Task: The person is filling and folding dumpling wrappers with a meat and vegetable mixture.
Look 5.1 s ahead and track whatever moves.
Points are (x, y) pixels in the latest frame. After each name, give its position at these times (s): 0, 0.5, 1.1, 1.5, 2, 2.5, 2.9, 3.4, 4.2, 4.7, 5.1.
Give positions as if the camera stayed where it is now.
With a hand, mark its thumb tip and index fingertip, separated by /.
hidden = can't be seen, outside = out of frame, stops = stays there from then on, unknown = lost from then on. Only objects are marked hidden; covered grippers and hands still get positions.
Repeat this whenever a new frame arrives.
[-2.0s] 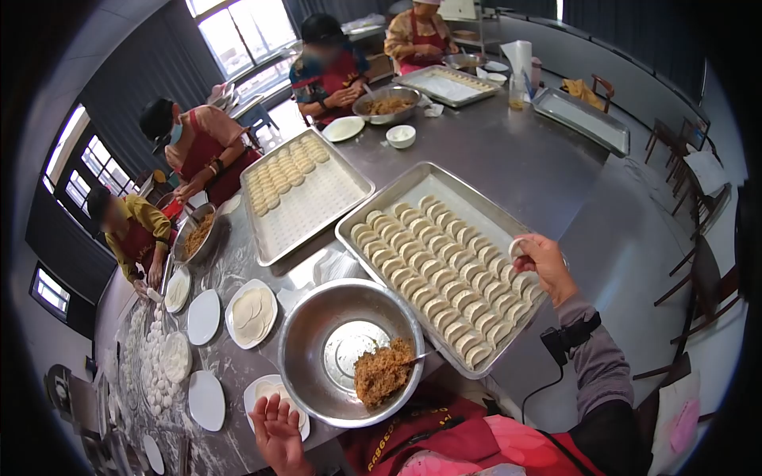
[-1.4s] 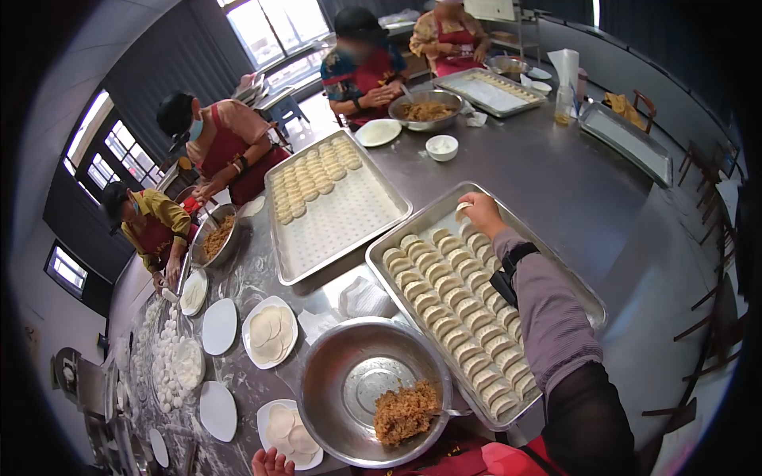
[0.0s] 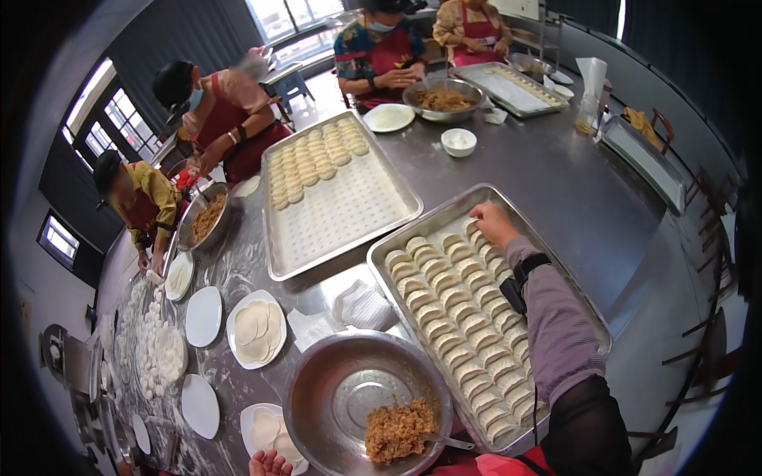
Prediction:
round dumpling wrapper / dumpling: hidden hidden hidden (259, 431) (259, 426) (265, 445) (275, 461) (291, 470) (309, 467) (327, 465) (329, 464)
flat metal filling spatula: (452, 441) (452, 441) (452, 441) (452, 441) (429, 447) (434, 437) (404, 450) (401, 448) (426, 429) (361, 463) (372, 459)
left hand: (252, 461)/(261, 451) (257, 463)/(263, 453) (243, 472)/(250, 464) (253, 456)/(250, 451) (280, 444)/(271, 437) (257, 451)/(257, 450) (263, 470)/(262, 455) (282, 471)/(283, 456) (282, 474)/(301, 452) (285, 469)/(322, 444) (289, 465)/(324, 442)
right hand: (478, 222)/(471, 215) (476, 222)/(470, 218) (482, 269)/(473, 253) (460, 453)/(440, 438) (432, 456)/(425, 454) (457, 447)/(452, 443) (407, 458)/(397, 456) (418, 462)/(412, 459) (446, 433)/(435, 428) outside (411, 469)/(399, 464)

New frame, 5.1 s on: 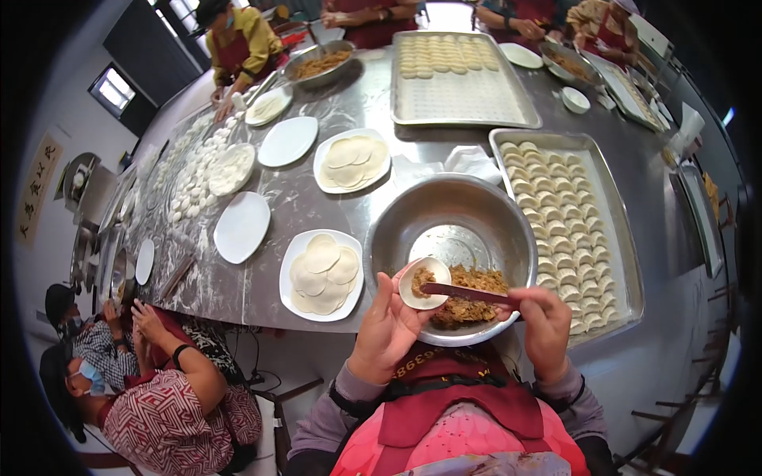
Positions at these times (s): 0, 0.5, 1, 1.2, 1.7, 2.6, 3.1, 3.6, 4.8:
round dumpling wrapper / dumpling: (425, 283) (388, 275) (375, 286) (376, 288) (399, 291) (411, 296) (442, 299) (439, 299) (409, 290)
flat metal filling spatula: (468, 293) (522, 291) (510, 296) (504, 296) (512, 288) (519, 302) (496, 291) (487, 297) (533, 289)
left hand: (380, 271)/(424, 260) (346, 271)/(381, 255) (339, 285)/(365, 268) (341, 287)/(363, 269) (369, 284)/(393, 271) (378, 287)/(404, 275) (390, 282)/(440, 275) (392, 282)/(439, 274) (361, 277)/(402, 267)
right hand: (523, 300)/(511, 292) (557, 291)/(547, 285) (532, 298)/(527, 290) (524, 295)/(517, 290) (549, 285)/(538, 279) (560, 297)/(550, 292) (543, 288)/(532, 280) (544, 295)/(531, 289) (573, 297)/(565, 290)

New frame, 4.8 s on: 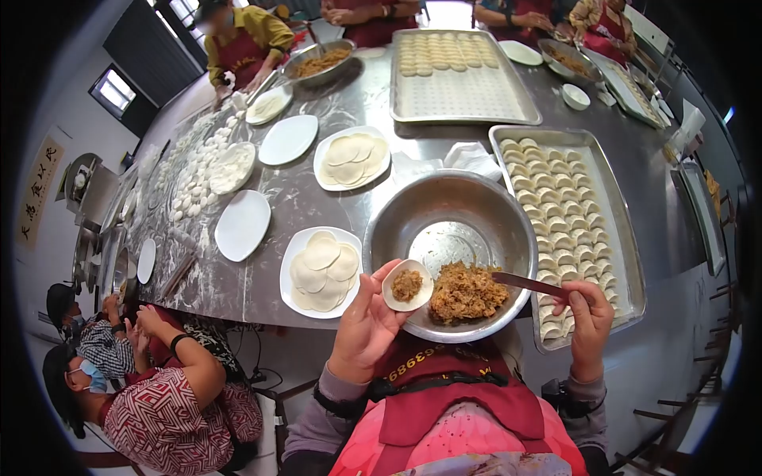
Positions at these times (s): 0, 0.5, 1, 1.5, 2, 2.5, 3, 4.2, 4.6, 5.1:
round dumpling wrapper / dumpling: (407, 286) (449, 297) (450, 310) (451, 319) (438, 307) (441, 300) (440, 306) stops
left hand: (359, 273)/(401, 262) (410, 275)/(447, 272) (415, 288)/(453, 284) (462, 333)/(465, 295) (440, 322)/(441, 283) (443, 309)/(446, 282) (447, 311)/(450, 285) (440, 311)/(441, 281) (447, 322)/(450, 292) (443, 316)/(450, 290)
right hand: (574, 293)/(565, 285) (534, 306)/(538, 288) (477, 335)/(474, 332) (459, 316)/(466, 307) (468, 314)/(470, 300) (461, 308)/(470, 296) (460, 308)/(468, 297) (459, 308)/(464, 299) stops

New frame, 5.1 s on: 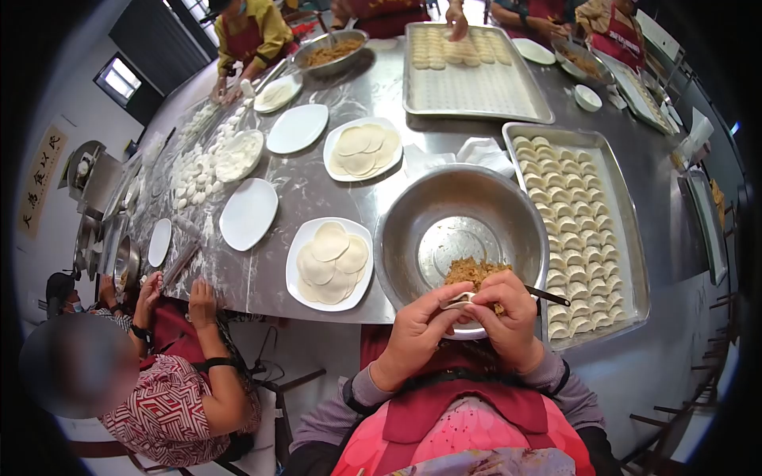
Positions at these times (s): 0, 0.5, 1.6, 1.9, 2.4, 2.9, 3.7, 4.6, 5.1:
round dumpling wrapper / dumpling: (460, 302) (456, 292) (455, 297) (453, 296) (449, 296) (453, 300) hidden (479, 298) (481, 298)
left hand: (457, 313)/(464, 286) (449, 301)/(449, 267) (450, 312)/(457, 282) (448, 309)/(448, 268) (446, 313)/(448, 280) (446, 311)/(439, 267) (471, 316)/(473, 293) (467, 301)/(470, 273) (439, 281)/(475, 273)
right hand: (470, 308)/(477, 299) (469, 299)/(475, 291) (458, 300)/(465, 292) (458, 297)/(462, 288) (452, 298)/(455, 290) (448, 307)/(448, 274) (460, 323)/(453, 306) (474, 301)/(472, 275) (483, 303)/(481, 270)

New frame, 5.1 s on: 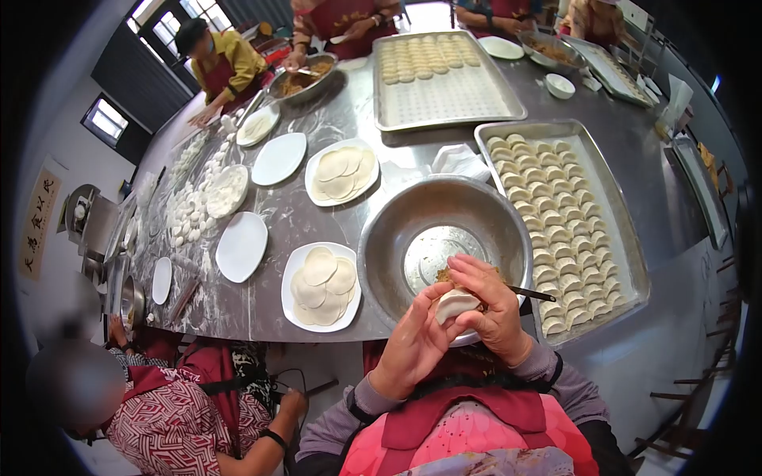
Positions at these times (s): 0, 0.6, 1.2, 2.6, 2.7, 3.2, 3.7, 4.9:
round dumpling wrapper / dumpling: (457, 306) (442, 312) (435, 323) hidden hidden (453, 325) (457, 319) (617, 179)
left hand: (412, 295)/(451, 282) (411, 297)/(446, 286) (414, 292)/(456, 288) (418, 302)/(457, 306) (418, 301)/(458, 306) (417, 296)/(460, 297) (409, 293)/(458, 294) (314, 283)/(335, 276)
right hand: (457, 311)/(454, 279) (446, 311)/(438, 285) (444, 319)/(433, 308) (441, 337)/(435, 328) (442, 336)/(436, 328) (454, 324)/(442, 300) (457, 324)/(456, 292) (614, 179)/(612, 170)

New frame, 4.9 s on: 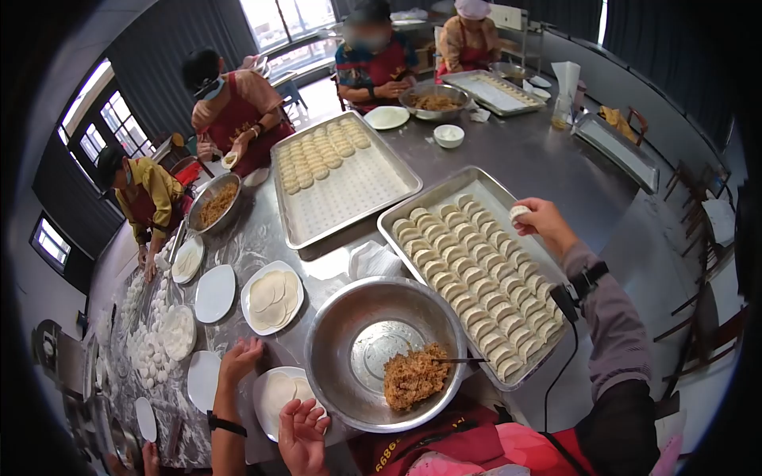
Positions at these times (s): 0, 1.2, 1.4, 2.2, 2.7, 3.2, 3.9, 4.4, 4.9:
round dumpling wrapper / dumpling: (520, 215) (452, 192) stops
flat metal filling spatula: (458, 361) (458, 361) (458, 361) (458, 361) (458, 361) (447, 366) stops
round dumpling wrapper: hidden hidden hidden hidden hidden (275, 390) (278, 389) (276, 395) (265, 410)
left hand: (279, 413)/(294, 402) (288, 405)/(300, 396) (289, 406)/(298, 399) (294, 407)/(298, 401) (284, 423)/(286, 417) (270, 407)/(264, 405) (271, 395)/(267, 399) (268, 394)/(263, 392) (253, 418)/(246, 414)
right hand: (517, 217)/(513, 208) (458, 190)/(457, 185) (456, 190)/(455, 190) (460, 187)/(459, 183) (484, 262)/(482, 258) (471, 377)/(458, 361) (448, 376)/(445, 369) stops

